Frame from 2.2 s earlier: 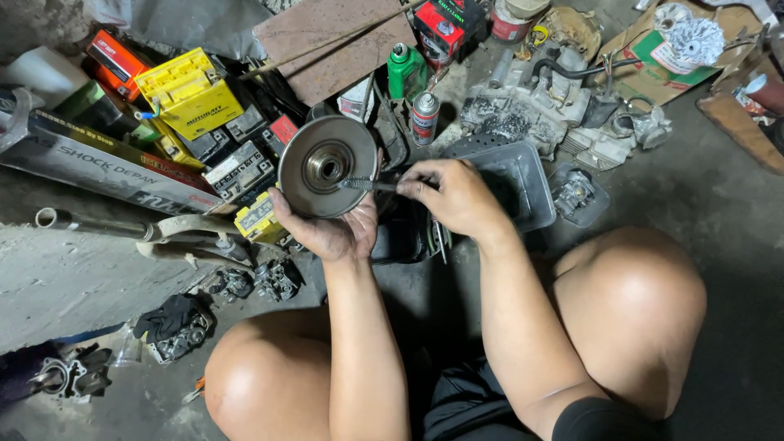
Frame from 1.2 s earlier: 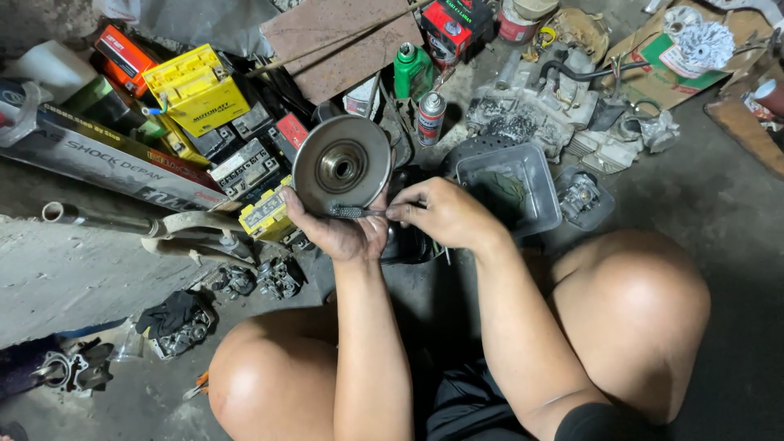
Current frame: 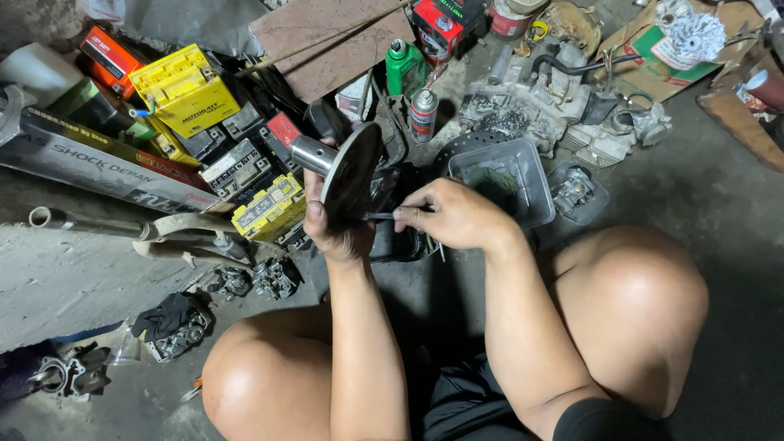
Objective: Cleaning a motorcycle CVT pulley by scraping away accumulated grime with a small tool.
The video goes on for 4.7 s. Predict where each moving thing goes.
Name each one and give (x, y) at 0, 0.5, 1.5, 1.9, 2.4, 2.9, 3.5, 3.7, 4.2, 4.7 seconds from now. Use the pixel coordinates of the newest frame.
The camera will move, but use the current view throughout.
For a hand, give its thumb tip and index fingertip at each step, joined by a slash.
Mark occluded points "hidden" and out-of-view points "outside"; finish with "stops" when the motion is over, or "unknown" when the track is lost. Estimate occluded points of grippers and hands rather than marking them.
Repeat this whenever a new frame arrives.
round steel CVT pulley with shaft: (344, 169) (328, 168) (374, 164) (405, 182) (362, 168) (327, 162) (309, 158) (315, 156) (338, 160) (333, 158)
small dark toothbrush: (390, 216) (402, 169) (437, 147) (428, 154) (452, 144) (418, 227) (421, 212) (413, 177) (404, 174) (387, 194)
left hand: (316, 208)/(330, 139) (296, 205)/(300, 155) (311, 169)/(347, 146) (343, 152)/(385, 158) (306, 165)/(341, 143) (263, 187)/(301, 139) (251, 188)/(279, 143) (259, 185)/(289, 143) (279, 177)/(310, 143) (275, 177)/(300, 145)
right hand: (396, 215)/(400, 231) (413, 172)/(414, 171) (415, 162)/(420, 161) (419, 158)/(428, 150) (463, 137)/(450, 166) (423, 226)/(423, 222) (426, 215)/(435, 224) (434, 183)/(433, 184) (417, 178)/(415, 176) (402, 197)/(398, 204)

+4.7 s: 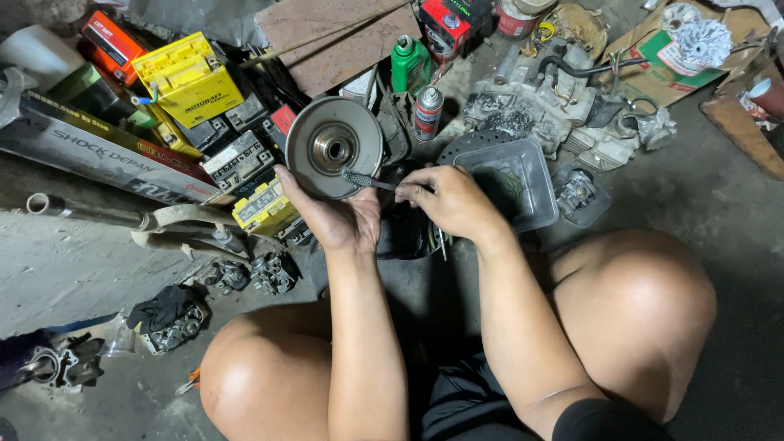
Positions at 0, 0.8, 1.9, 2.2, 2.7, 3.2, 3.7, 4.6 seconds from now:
round steel CVT pulley with shaft: (334, 148) (380, 158) (352, 155) (345, 156) (342, 157) (341, 155) (319, 158) (318, 160)
small dark toothbrush: (388, 186) (396, 159) (403, 189) (413, 153) (384, 198) (417, 166) (429, 207) (419, 202)
left hand: (276, 166)/(302, 135) (326, 145)/(362, 136) (293, 159)/(316, 136) (287, 159)/(312, 139) (285, 178)/(312, 147) (293, 174)/(307, 139) (262, 176)/(297, 133) (258, 181)/(292, 140)
right hand: (403, 190)/(399, 197) (404, 162)/(408, 162) (420, 194)/(428, 189) (421, 157)/(439, 155) (397, 202)/(406, 197) (428, 173)/(440, 167) (437, 205)/(443, 206) (422, 198)/(434, 204)

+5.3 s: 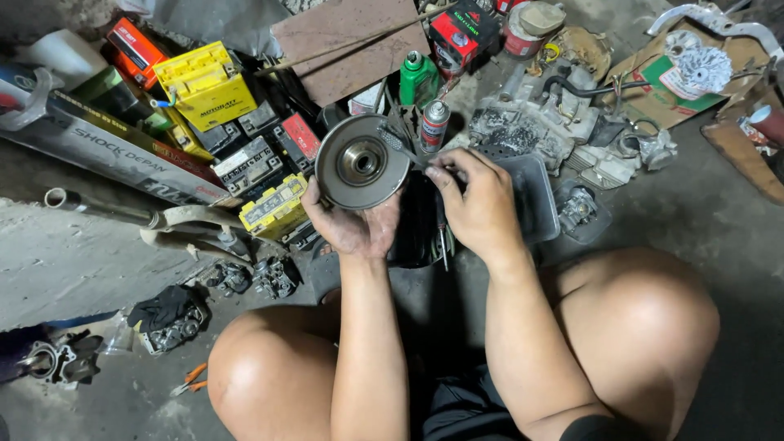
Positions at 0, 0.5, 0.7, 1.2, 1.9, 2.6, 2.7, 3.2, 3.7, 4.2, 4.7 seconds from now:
round steel CVT pulley with shaft: (363, 162) (374, 166) (353, 168) (355, 169) (353, 161) (352, 162) (353, 162) (342, 166) (354, 170) (349, 166) (364, 158)
small dark toothbrush: (419, 159) (386, 203) (399, 205) (410, 171) (398, 194) (391, 211) (388, 211) (416, 171) (391, 218) (415, 168) (399, 203)
left hand: (313, 175)/(335, 147) (318, 174)/(355, 146) (299, 179)/(324, 150) (298, 175)/(331, 142) (293, 181)/(328, 138) (293, 181)/(329, 143) (293, 180)/(330, 142) (295, 187)/(319, 148) (308, 187)/(325, 152) (300, 184)/(322, 146) (308, 177)/(333, 141)
right hand: (432, 170)/(431, 169) (404, 204)/(411, 198) (420, 206)/(420, 198) (419, 177)/(423, 168) (411, 198)/(414, 191) (403, 209)/(399, 214) (400, 209)/(399, 221) (429, 175)/(426, 169) (406, 221)/(403, 230) (431, 175)/(426, 170) (414, 205)/(411, 216)

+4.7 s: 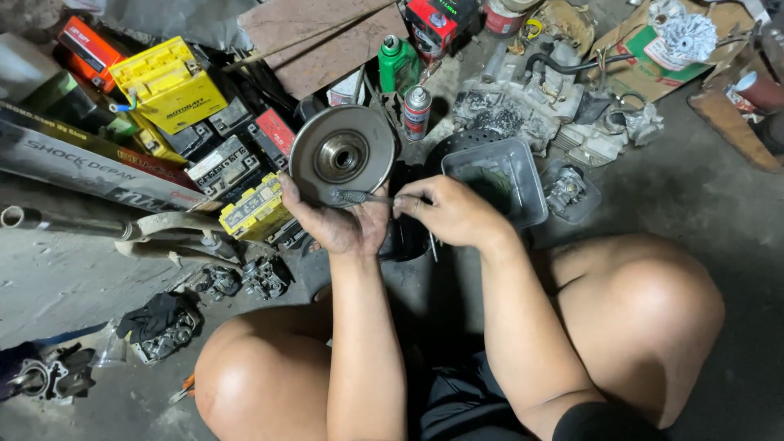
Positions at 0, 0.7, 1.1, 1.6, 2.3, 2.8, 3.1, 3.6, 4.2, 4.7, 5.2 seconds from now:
round steel CVT pulley with shaft: (342, 156) (345, 154) (331, 158) (332, 160) (339, 160) (336, 156) (334, 154) (328, 162) (320, 163) (327, 160) (336, 161)
small dark toothbrush: (383, 200) (416, 146) (389, 192) (392, 173) (397, 195) (399, 198) (396, 157) (367, 209) (385, 190) (389, 166) (371, 193)
left hand: (284, 180)/(308, 139) (291, 170)/(318, 131) (277, 176)/(294, 143) (281, 182)/(305, 144) (302, 185)/(318, 132) (284, 185)/(301, 139) (276, 182)/(302, 133) (273, 194)/(297, 145) (269, 194)/(285, 146) (269, 190)/(295, 142) (280, 190)/(303, 143)
right hand: (399, 200)/(396, 212) (424, 153)/(421, 153) (404, 196)/(398, 203) (400, 179)/(394, 181) (406, 199)/(404, 206) (416, 201)/(408, 206) (415, 163)/(410, 163) (383, 208)/(373, 212) (398, 195)/(394, 193) (400, 173)/(394, 176) (388, 192)/(382, 204)

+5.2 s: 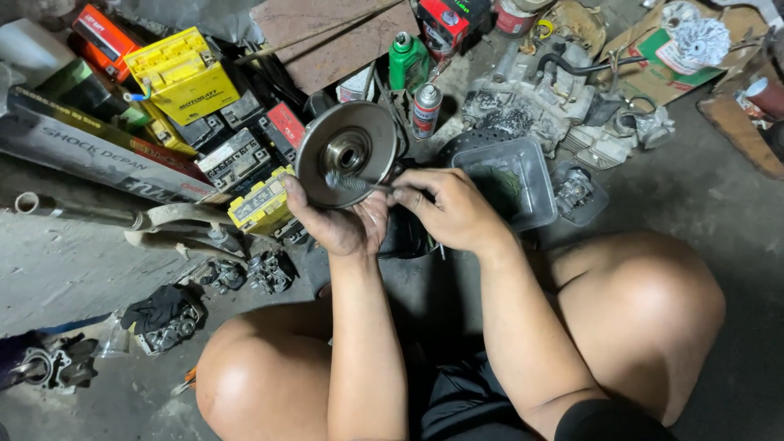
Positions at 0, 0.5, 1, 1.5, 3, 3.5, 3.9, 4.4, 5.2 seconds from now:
round steel CVT pulley with shaft: (345, 154) (358, 153) (363, 156) (373, 155) (414, 155) (409, 148) (401, 168) (414, 199) (378, 174)
small dark toothbrush: (380, 187) (409, 154) (418, 146) (426, 143) (483, 147) (471, 163) (456, 173) (440, 185) (457, 125)
left hand: (289, 182)/(313, 136) (302, 170)/(332, 131) (307, 166)/(337, 131) (321, 156)/(352, 128) (398, 170)/(371, 120) (346, 152)/(367, 174) (326, 148)/(378, 146) (377, 200)/(402, 179) (366, 204)/(367, 146)
right hand: (397, 186)/(390, 199) (424, 163)/(420, 170) (426, 151)/(422, 157) (431, 142)/(428, 144) (445, 155)/(443, 174) (449, 157)/(454, 162) (452, 159)/(444, 167) (437, 175)/(418, 176) (464, 138)/(450, 147)

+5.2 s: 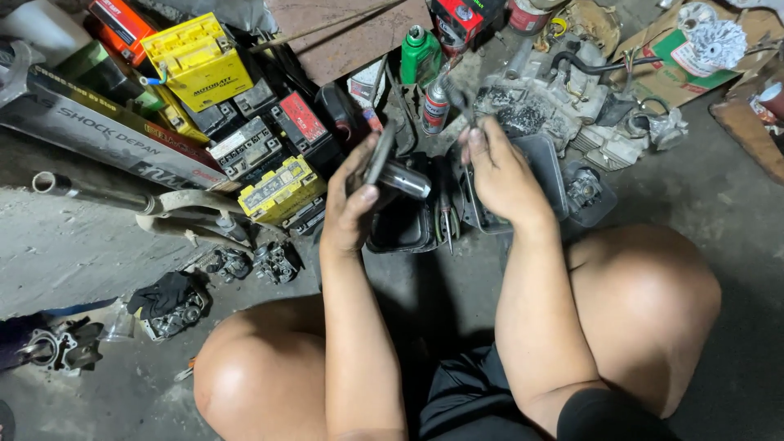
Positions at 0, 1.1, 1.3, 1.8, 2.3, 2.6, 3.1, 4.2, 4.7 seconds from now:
round steel CVT pulley with shaft: (387, 167) (334, 153) (329, 151) (346, 149) (332, 157) (332, 163) stops
small dark toothbrush: (469, 119) (420, 218) (423, 211) (394, 177) (392, 189) (386, 191) (386, 187) (390, 205) (393, 200)
left hand: (375, 196)/(377, 138) (331, 191)/(317, 117) (336, 189)/(311, 118) (362, 194)/(321, 119) (319, 190)/(336, 148) (291, 197)/(345, 116) (276, 199)/(351, 113) (278, 193)/(355, 113) (283, 202)/(360, 110)
right hand: (477, 132)/(461, 141) (428, 218)/(429, 210) (427, 214)/(433, 212) (408, 186)/(398, 189) (406, 194)/(401, 201) (400, 196)/(392, 195) (397, 192)/(394, 197) (407, 209)/(397, 207) (400, 205)/(397, 215)

